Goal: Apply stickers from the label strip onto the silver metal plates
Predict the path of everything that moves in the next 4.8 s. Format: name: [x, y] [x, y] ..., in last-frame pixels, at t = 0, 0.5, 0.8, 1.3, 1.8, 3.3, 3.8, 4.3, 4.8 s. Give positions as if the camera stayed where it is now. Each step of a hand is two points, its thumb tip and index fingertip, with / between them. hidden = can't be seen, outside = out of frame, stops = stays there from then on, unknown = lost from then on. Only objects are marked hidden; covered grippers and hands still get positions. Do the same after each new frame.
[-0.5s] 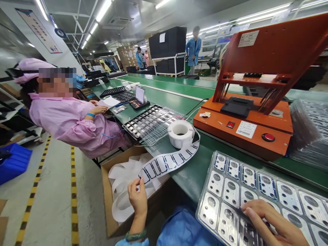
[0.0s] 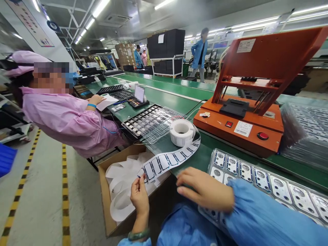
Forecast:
white label strip with roll: [168, 161] [155, 168] [155, 173] [171, 161] [175, 153] stops
dark blue U-shaped sticker: [145, 174] [136, 182] [137, 180] [153, 170] [242, 176] [295, 186] [284, 185] stops
left hand: [142, 179]/[141, 178] [135, 189]/[133, 187] [136, 185]/[135, 182] [151, 177]/[150, 172] [240, 179]/[234, 172] [293, 179]/[279, 182] [279, 182]/[275, 186] stops
right hand: [179, 190]/[176, 188] [152, 162]/[155, 161] [152, 161]/[154, 154] [170, 174]/[167, 163] [256, 186]/[253, 183] [308, 185]/[306, 192] [294, 188]/[300, 197] [291, 189]/[296, 197] [290, 188]/[295, 196]

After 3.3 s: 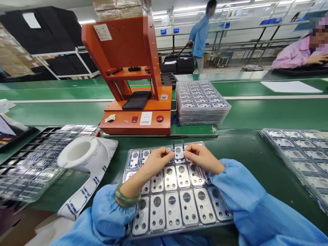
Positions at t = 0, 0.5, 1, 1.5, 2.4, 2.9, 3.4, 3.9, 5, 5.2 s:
left hand: [176, 153]/[172, 159] [176, 157]/[175, 161] [176, 156]/[176, 161] [175, 157]/[176, 162] [176, 158]/[176, 161] [176, 159]/[176, 161] [176, 160]/[176, 160] [176, 160]/[176, 160] [174, 155]/[176, 155] [173, 157]/[177, 155]

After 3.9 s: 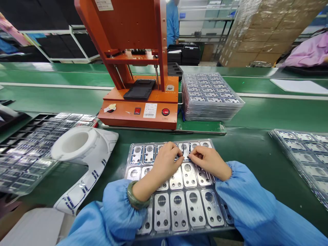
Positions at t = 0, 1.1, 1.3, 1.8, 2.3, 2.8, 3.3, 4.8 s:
silver metal plate: [184, 150] [187, 145] [186, 145] [192, 144] [185, 152] [183, 151] [181, 153] [182, 154]
dark blue U-shaped sticker: [185, 155] [187, 149] [186, 149] [192, 149] [185, 157] [184, 155] [182, 157] hidden
left hand: [181, 157]/[181, 157] [181, 153]/[183, 152] [180, 155]/[184, 153] [182, 161]/[186, 149] [184, 160]/[186, 150] [182, 155]/[185, 154] [181, 154]/[184, 149] [181, 158]/[187, 148]
right hand: [191, 155]/[192, 160] [191, 153]/[192, 154] [192, 155]/[193, 156] [193, 157]/[195, 155] [192, 165]/[191, 162] [191, 159]/[189, 160] [191, 159]/[188, 160] unknown

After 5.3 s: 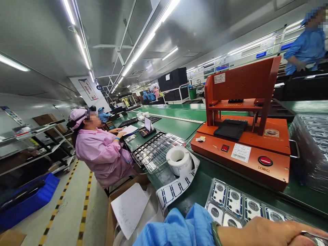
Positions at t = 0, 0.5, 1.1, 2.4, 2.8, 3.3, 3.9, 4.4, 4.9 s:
silver metal plate: [314, 238] [312, 241] [309, 238] outside outside [308, 243] outside outside outside
dark blue U-shaped sticker: hidden outside [311, 245] outside outside outside outside outside outside
left hand: outside/[325, 237] [302, 238]/[319, 241] [303, 229]/[318, 225] [298, 224]/[307, 233] [298, 220]/[311, 238] [298, 221]/[311, 236] [314, 241]/outside outside outside

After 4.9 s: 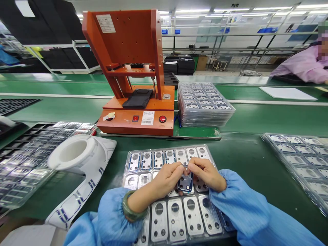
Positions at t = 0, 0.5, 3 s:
silver metal plate: [186, 180] [184, 177] [181, 169]
dark blue U-shaped sticker: [186, 184] [184, 182] [181, 173]
left hand: [184, 166]/[185, 179] [182, 165]/[185, 177] [174, 159]/[182, 165]

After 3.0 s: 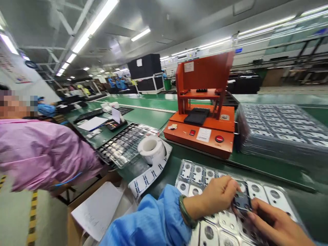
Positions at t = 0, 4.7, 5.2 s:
silver metal plate: [241, 198] [240, 189] [240, 189]
dark blue U-shaped sticker: [241, 203] [241, 193] [241, 193]
dark blue U-shaped sticker: hidden [120, 193] [115, 199]
left hand: [233, 183]/[241, 194] [123, 200]/[126, 198] [119, 201]/[119, 194]

